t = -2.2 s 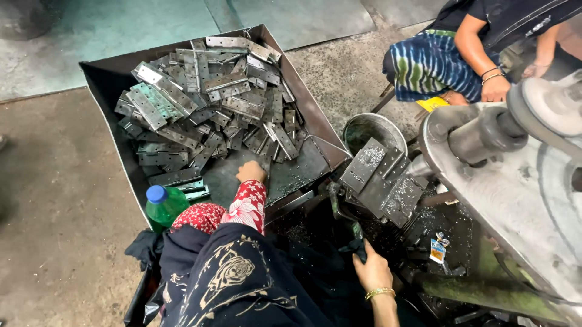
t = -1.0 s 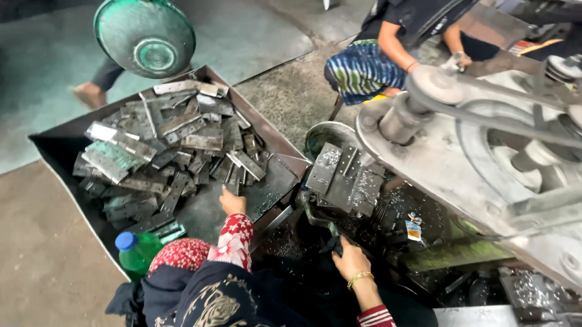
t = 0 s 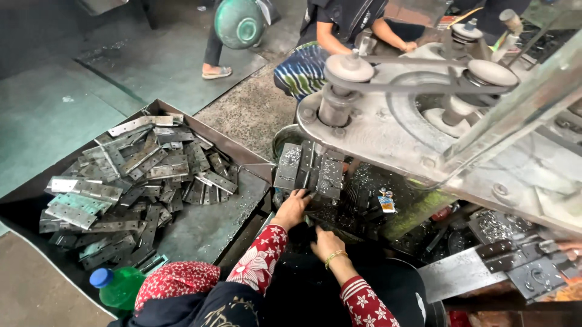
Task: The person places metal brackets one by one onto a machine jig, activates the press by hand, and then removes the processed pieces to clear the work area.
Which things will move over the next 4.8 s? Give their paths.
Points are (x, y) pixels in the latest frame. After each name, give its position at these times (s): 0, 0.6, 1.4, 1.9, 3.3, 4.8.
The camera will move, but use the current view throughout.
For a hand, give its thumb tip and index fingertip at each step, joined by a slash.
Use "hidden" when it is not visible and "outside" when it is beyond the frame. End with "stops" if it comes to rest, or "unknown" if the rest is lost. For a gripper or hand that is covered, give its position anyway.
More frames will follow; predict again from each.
cloth-wrapped lever handle: (309, 223) (309, 221) (310, 227) (307, 239) (305, 245) (306, 233)
left hand: (301, 213)/(311, 195) (299, 201)/(298, 196) (301, 200)/(299, 196) (301, 197)/(299, 193) (301, 185)/(299, 183) (298, 180)/(296, 177)
right hand: (312, 244)/(317, 228) (313, 242)/(319, 220) (310, 246)/(318, 227) (305, 262)/(317, 243) (304, 268)/(316, 246) (308, 258)/(319, 240)

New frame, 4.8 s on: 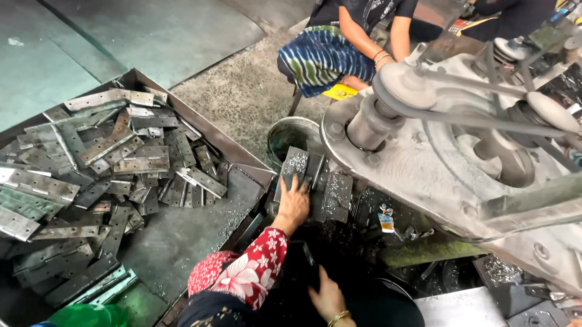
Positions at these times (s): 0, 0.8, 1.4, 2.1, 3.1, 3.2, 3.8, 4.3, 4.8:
steel hinge bracket: (316, 174) (321, 169) (323, 173) (320, 204) (339, 217) (321, 218) (319, 199) (318, 195) (317, 187)
left hand: (307, 198)/(304, 191) (312, 190)/(308, 185) (316, 193)/(311, 187) (304, 239)/(307, 227) (307, 207)/(309, 188) (302, 209)/(307, 190) (309, 223)/(307, 214) (311, 219)/(309, 213) (313, 211)/(309, 205)
right hand: (309, 287)/(322, 265) (312, 289)/(324, 266) (309, 285)/(324, 261) (318, 287)/(331, 265) (355, 237)/(361, 227) (334, 244)/(335, 229) (320, 275)/(330, 250) (311, 294)/(326, 272) (315, 291)/(328, 269)

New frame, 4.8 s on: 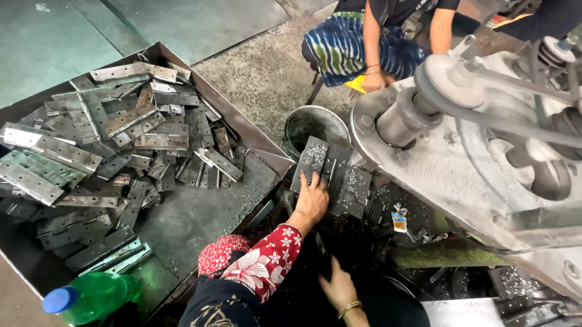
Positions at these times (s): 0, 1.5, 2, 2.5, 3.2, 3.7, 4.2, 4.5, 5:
steel hinge bracket: (331, 174) (340, 157) hidden hidden hidden hidden hidden hidden hidden
steel hinge bracket: hidden hidden hidden (196, 173) (208, 201) (309, 185) (284, 194) (222, 197) (69, 245)
cloth-wrapped lever handle: (320, 245) (316, 251) (322, 244) (322, 245) (322, 245) (322, 245) (342, 245) stops
black cloth: (377, 302) (377, 302) (377, 302) (377, 302) (377, 302) (377, 302) (373, 315) (325, 241) (302, 292)
left hand: (326, 198)/(322, 192) (331, 185)/(330, 175) (224, 182)/(220, 177) (204, 184)/(187, 175) (201, 211)/(189, 199) (293, 193)/(289, 174) (265, 210)/(258, 181) (192, 234)/(176, 196) outside
right hand: (321, 276)/(335, 256) (315, 276)/(330, 258) (331, 268)/(342, 246) (331, 270)/(339, 246) (326, 266)/(338, 249) (321, 268)/(333, 246) (285, 288)/(286, 278) (329, 211)/(325, 200) outside

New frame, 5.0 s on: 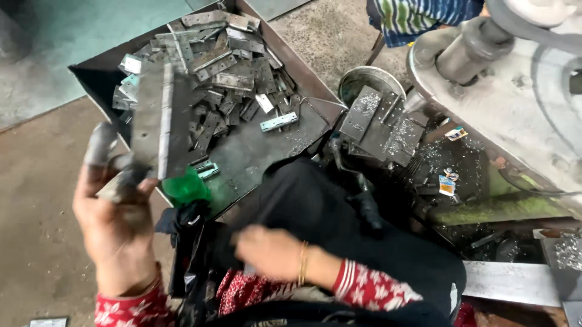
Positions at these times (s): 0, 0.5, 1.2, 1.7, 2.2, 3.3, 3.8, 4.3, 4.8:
steel hinge bracket: (164, 120) (251, 152) (267, 183) (257, 162) (270, 154) (282, 150) (288, 153) (279, 154) (285, 150)
black cloth: (332, 227) (362, 258) (362, 258) (362, 258) (362, 258) (362, 258) (342, 247) (341, 240) (332, 250)
left hand: (124, 178)/(106, 138) (214, 186)/(205, 156) (244, 195)/(241, 168) (244, 185)/(238, 159) (251, 187)/(237, 164) (267, 179)/(254, 155) (269, 181)/(257, 157) (262, 180)/(249, 157) (271, 176)/(257, 152)
right hand: (259, 265)/(251, 257) (408, 246)/(405, 225) (559, 233)/outside (579, 237)/outside (562, 234)/outside (431, 222)/(454, 210) (390, 237)/(392, 233) (428, 208)/(427, 207) (389, 303)/(390, 285)

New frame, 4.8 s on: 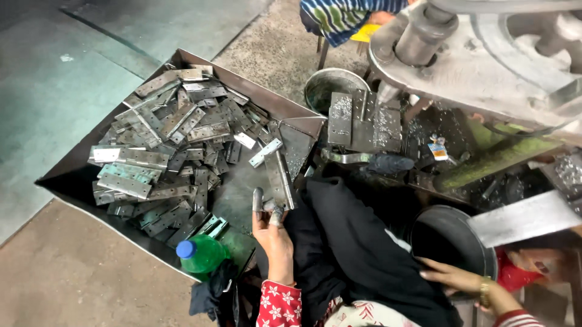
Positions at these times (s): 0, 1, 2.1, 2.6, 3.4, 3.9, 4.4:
steel hinge bracket: (280, 180) (284, 171) (346, 137) (346, 126) (354, 116) (350, 117) (350, 112)
cloth-wrapped lever handle: (366, 159) (366, 159) (379, 148) (364, 160) (364, 179) (356, 196) (356, 191)
black cloth: (355, 250) (334, 227) stops
left hand: (278, 208)/(255, 192) (278, 196)/(259, 179) (342, 153)/(339, 138) (344, 164)/(344, 149) (348, 157)/(347, 153) (346, 157)/(345, 149) (349, 153)/(345, 150)
right hand: (425, 274)/(418, 259) (456, 321)/(446, 319) (384, 156)/(380, 148) (378, 169)/(376, 157) (366, 200)/(377, 183) (357, 223)/(366, 204) (360, 217)/(367, 198)

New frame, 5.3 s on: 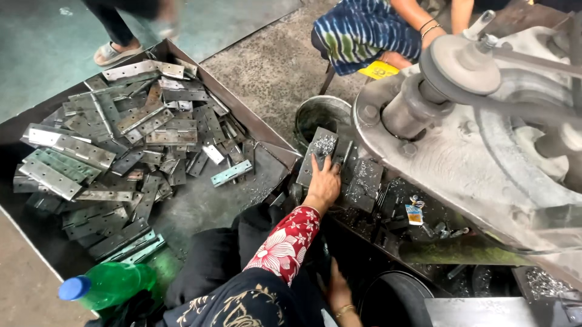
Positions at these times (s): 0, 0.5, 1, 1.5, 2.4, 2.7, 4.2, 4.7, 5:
steel hinge bracket: (345, 158) (341, 154) (339, 157) (336, 176) (338, 188) (338, 181) (338, 163) (344, 152) (340, 154)
cloth-wrapped lever handle: (324, 250) (325, 248) (325, 240) (329, 233) hidden hidden (326, 240) (330, 236) (322, 252)
left hand: (339, 179)/(335, 174) (335, 178)/(330, 172) (332, 183)/(327, 178) (319, 209)/(323, 197) (320, 184)/(322, 165) (326, 206)/(331, 184) (330, 184)/(327, 181) (333, 183)/(330, 177) (330, 175)/(327, 166)
right hand: (320, 274)/(335, 253) (321, 277)/(335, 254) (326, 268)/(336, 248) (328, 261)/(342, 239) (347, 213)/(351, 198) (331, 216)/(338, 197) (327, 273)/(338, 247) (330, 271)/(341, 246) (314, 272)/(329, 250)

